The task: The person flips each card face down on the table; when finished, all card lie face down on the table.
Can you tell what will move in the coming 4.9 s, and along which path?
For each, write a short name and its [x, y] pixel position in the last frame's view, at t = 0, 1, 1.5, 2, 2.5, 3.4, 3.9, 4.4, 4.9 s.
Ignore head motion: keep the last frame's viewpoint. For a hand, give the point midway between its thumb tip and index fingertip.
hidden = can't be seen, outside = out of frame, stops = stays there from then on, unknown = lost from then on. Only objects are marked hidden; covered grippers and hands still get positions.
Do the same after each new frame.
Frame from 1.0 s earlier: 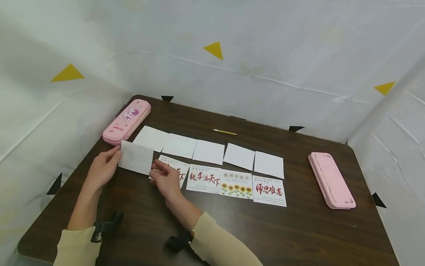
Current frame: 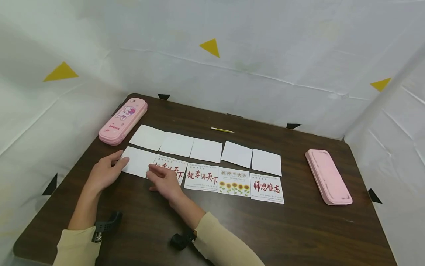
white card with red calligraphy: [168, 168] [168, 170] [168, 170] [168, 170] [167, 171] [170, 159] [172, 166] [168, 169] [169, 170]
left hand: [130, 153] [155, 166] [155, 166] [156, 166] [154, 164] [157, 160] [158, 158] [160, 162] [163, 163]
right hand: [152, 168] [187, 171] [188, 171] [188, 171] [190, 170] [193, 161] [191, 165] [188, 171] [188, 171]

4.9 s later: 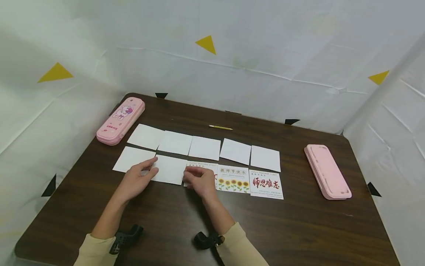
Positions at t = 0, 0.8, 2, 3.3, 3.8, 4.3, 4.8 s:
left hand: [162, 162] [179, 171] [191, 179] [191, 176] [190, 176] [190, 170] [191, 167]
right hand: [187, 170] [211, 168] [221, 170] [221, 171] [220, 170] [223, 167] [218, 173]

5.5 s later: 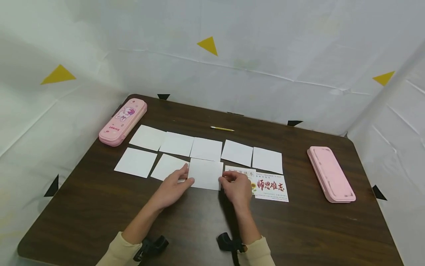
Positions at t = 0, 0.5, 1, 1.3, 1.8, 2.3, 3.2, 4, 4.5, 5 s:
left hand: [194, 170] [194, 171] [203, 170] [227, 173] [231, 174] [230, 173] [228, 171] [226, 168] stops
right hand: [223, 173] [224, 173] [235, 173] [256, 175] [258, 176] [257, 177] [261, 175] [258, 174] [255, 178] [256, 178]

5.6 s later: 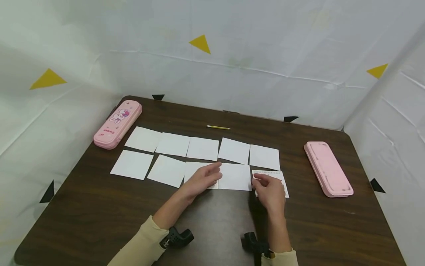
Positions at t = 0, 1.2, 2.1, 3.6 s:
left hand: [223, 167] [263, 183] [260, 179] [258, 175]
right hand: [255, 175] [284, 181] [294, 177] [288, 182]

